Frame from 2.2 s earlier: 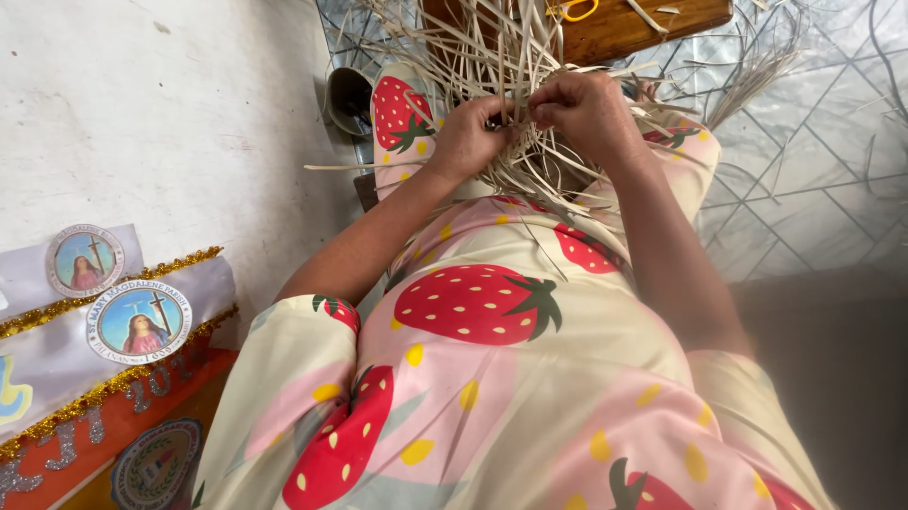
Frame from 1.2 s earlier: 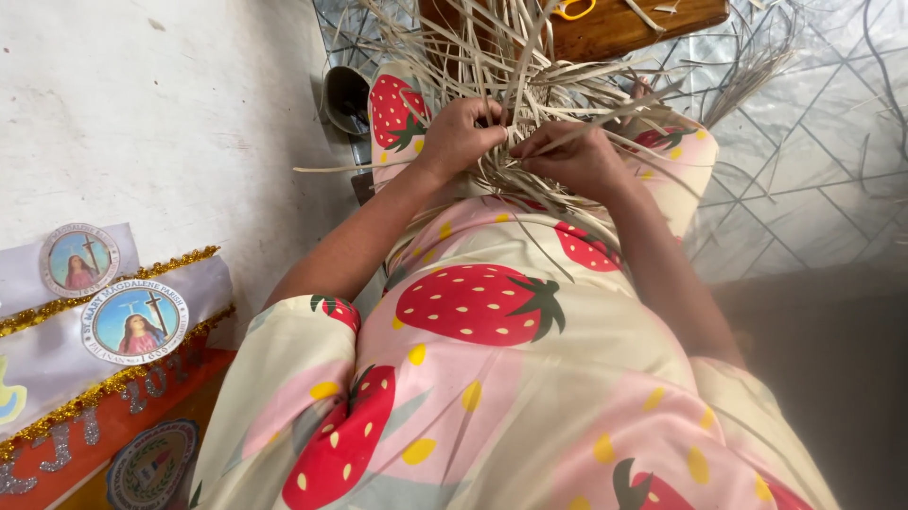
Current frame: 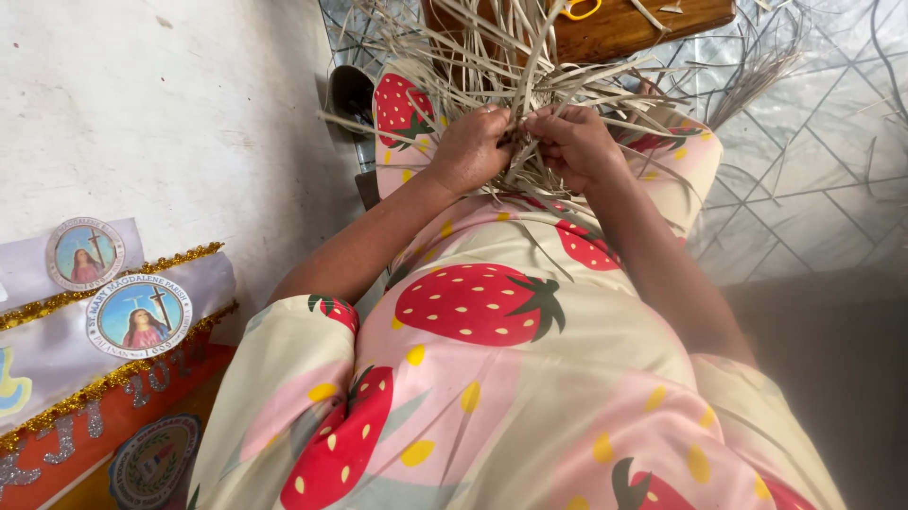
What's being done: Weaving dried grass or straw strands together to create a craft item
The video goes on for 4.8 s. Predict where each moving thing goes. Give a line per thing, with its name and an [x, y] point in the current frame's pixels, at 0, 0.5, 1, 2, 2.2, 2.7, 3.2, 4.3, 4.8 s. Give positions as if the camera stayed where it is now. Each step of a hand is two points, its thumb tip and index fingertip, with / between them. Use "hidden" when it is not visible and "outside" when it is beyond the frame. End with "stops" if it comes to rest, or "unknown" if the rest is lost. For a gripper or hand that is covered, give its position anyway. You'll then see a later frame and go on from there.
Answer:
left hand: [516, 143]/[511, 135] [504, 146]/[485, 152] [511, 151]/[510, 146] [523, 142]/[517, 145] [520, 146]/[519, 145] [522, 134]/[511, 136] [525, 131]/[517, 127] [523, 119]/[518, 122] [526, 91]/[488, 114]
right hand: [529, 121]/[532, 125] [549, 114]/[555, 101] [518, 111]/[518, 105] [530, 127]/[526, 107] [537, 125]/[520, 97] [543, 113]/[545, 111] [524, 156]/[549, 148] [725, 24]/[700, 14] [500, 191]/[489, 189]

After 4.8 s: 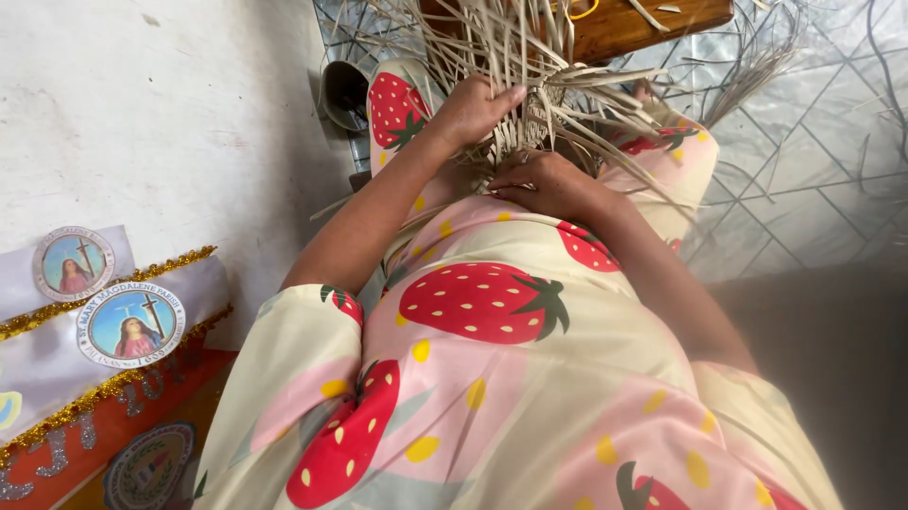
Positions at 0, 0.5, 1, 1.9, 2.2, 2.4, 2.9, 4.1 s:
woven straw craft with loose strands: [522, 122] [521, 123] [525, 131] [512, 136] [505, 136] [506, 136] [524, 137] [535, 122]
left hand: [524, 90]/[485, 113] [524, 102]/[518, 104] [523, 144]/[517, 124] [489, 137]/[477, 141] [473, 139]/[457, 142] [471, 137]/[458, 130] [523, 134]/[511, 134] [524, 109]/[521, 100]
right hand: [497, 192]/[487, 190] [500, 192]/[489, 188] [540, 113]/[530, 102] [510, 129]/[507, 123] [503, 131]/[502, 127] [507, 128]/[507, 125] [504, 111]/[512, 106] [547, 130]/[549, 131]

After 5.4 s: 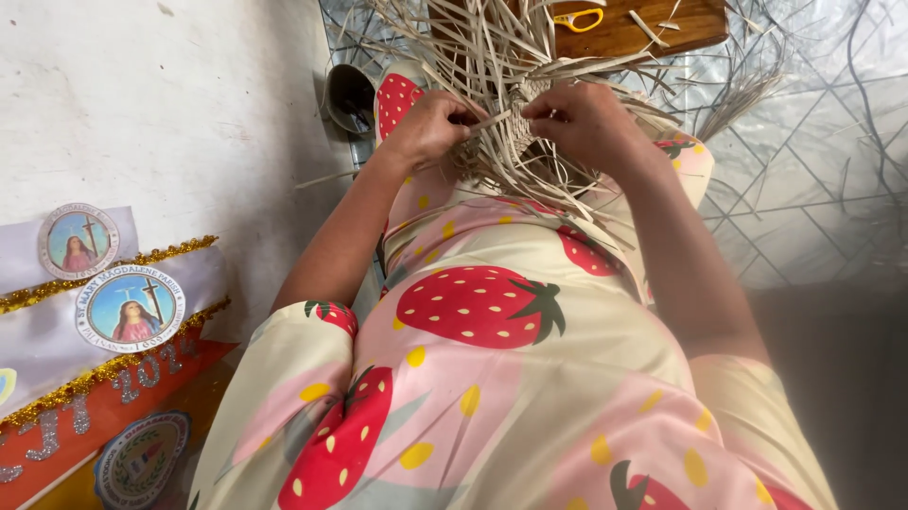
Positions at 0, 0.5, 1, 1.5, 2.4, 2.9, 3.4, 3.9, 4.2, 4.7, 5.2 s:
left hand: [466, 136]/[487, 124] [398, 109]/[406, 103] [506, 126]/[498, 126] [503, 132]/[494, 135] [511, 136]/[517, 133] [510, 138]/[509, 137] [505, 141]/[497, 149] [514, 134]/[512, 135] [510, 138]/[509, 139] [505, 124]/[512, 127] [509, 116]/[508, 127]
right hand: [533, 127]/[524, 110] [525, 116]/[516, 64] [532, 124]/[514, 90] [535, 99]/[541, 82] [534, 166]/[522, 155] [527, 143]/[529, 153] [543, 90]/[543, 103] [519, 114]/[514, 109] [514, 113]/[514, 106] [512, 174]/[521, 167] [515, 153]/[515, 156]

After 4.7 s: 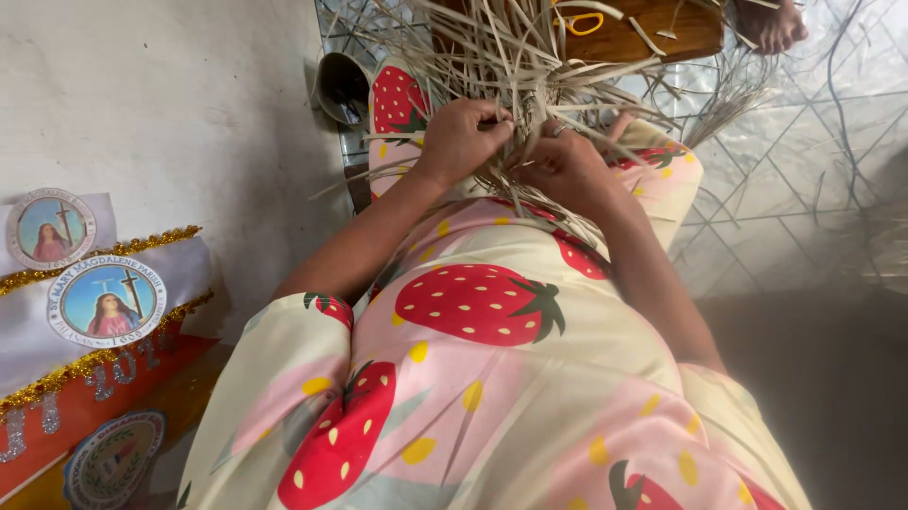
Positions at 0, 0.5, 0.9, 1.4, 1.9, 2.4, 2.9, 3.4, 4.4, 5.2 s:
left hand: [506, 125]/[512, 128] [510, 117]/[508, 128] [519, 129]/[519, 120] [506, 139]/[502, 127] [505, 147]/[506, 137] [514, 125]/[514, 128] [511, 127]/[510, 130] [510, 141]/[505, 139] [514, 137]/[513, 129] [524, 119]/[521, 120]
right hand: [511, 176]/[520, 169] [514, 154]/[513, 157] [530, 127]/[529, 131] [549, 136]/[552, 106] [504, 122]/[503, 117] [511, 182]/[513, 169] [524, 152]/[523, 164] [522, 135]/[519, 135] [536, 124]/[539, 117] [532, 89]/[524, 99]

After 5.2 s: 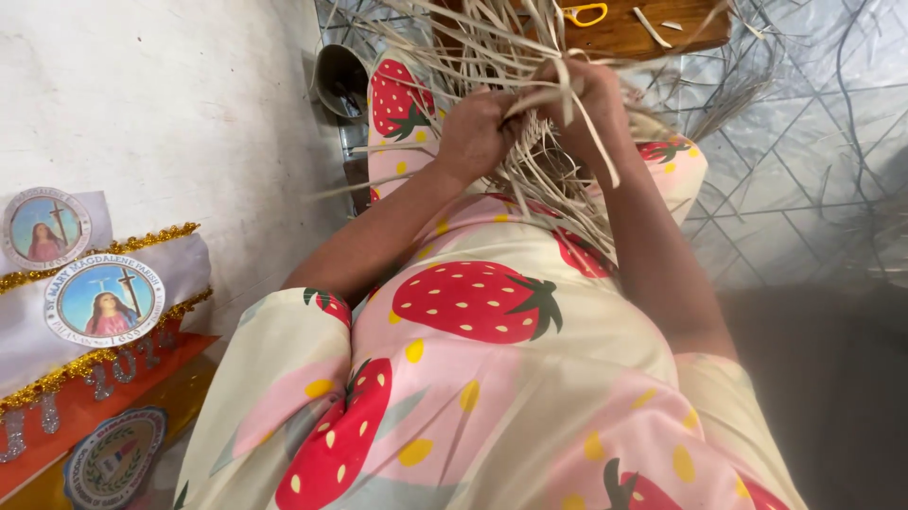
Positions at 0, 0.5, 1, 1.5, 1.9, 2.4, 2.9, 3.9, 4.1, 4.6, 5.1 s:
woven straw craft with loose strands: [528, 127] [529, 112] [530, 113] [524, 128] [523, 118] [534, 109] [529, 114] [524, 132] [521, 135] [527, 137] [532, 124]
left hand: [527, 113]/[524, 114] [515, 94]/[479, 123] [522, 117]/[507, 118] [515, 142]/[513, 124] [517, 117]/[519, 117] [514, 104]/[500, 126] [516, 107]/[500, 125] [512, 155]/[504, 131] [511, 151]/[501, 147] [522, 157]/[513, 150] [519, 146]/[512, 151]
right hand: [535, 83]/[527, 93] [498, 191]/[529, 191] [509, 183]/[529, 184] [517, 110]/[529, 112] [519, 102]/[527, 102] [538, 138]/[562, 146] [537, 133]/[541, 124] [518, 115]/[511, 116] [504, 130]/[499, 125] [518, 117]/[524, 114] [544, 135]/[529, 125]

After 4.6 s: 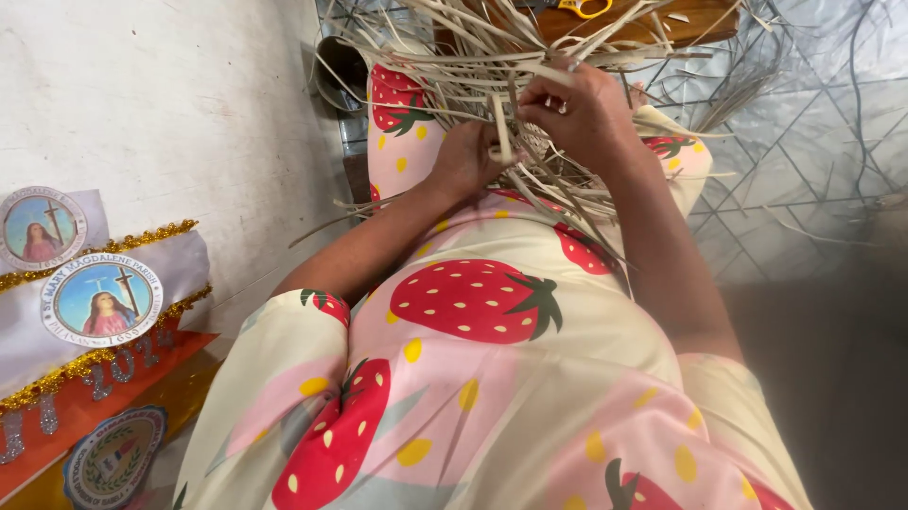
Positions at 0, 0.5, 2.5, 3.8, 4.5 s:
woven straw craft with loose strands: [528, 133] [533, 120] [561, 108] stops
left hand: [523, 154]/[514, 146] [520, 142]/[513, 147] [563, 123]/[556, 115] [553, 123]/[548, 111] [562, 112]/[555, 106]
right hand: [519, 113]/[525, 110] [546, 131]/[530, 121] [538, 171]/[531, 165] [532, 161]/[537, 157] [540, 160]/[550, 158]

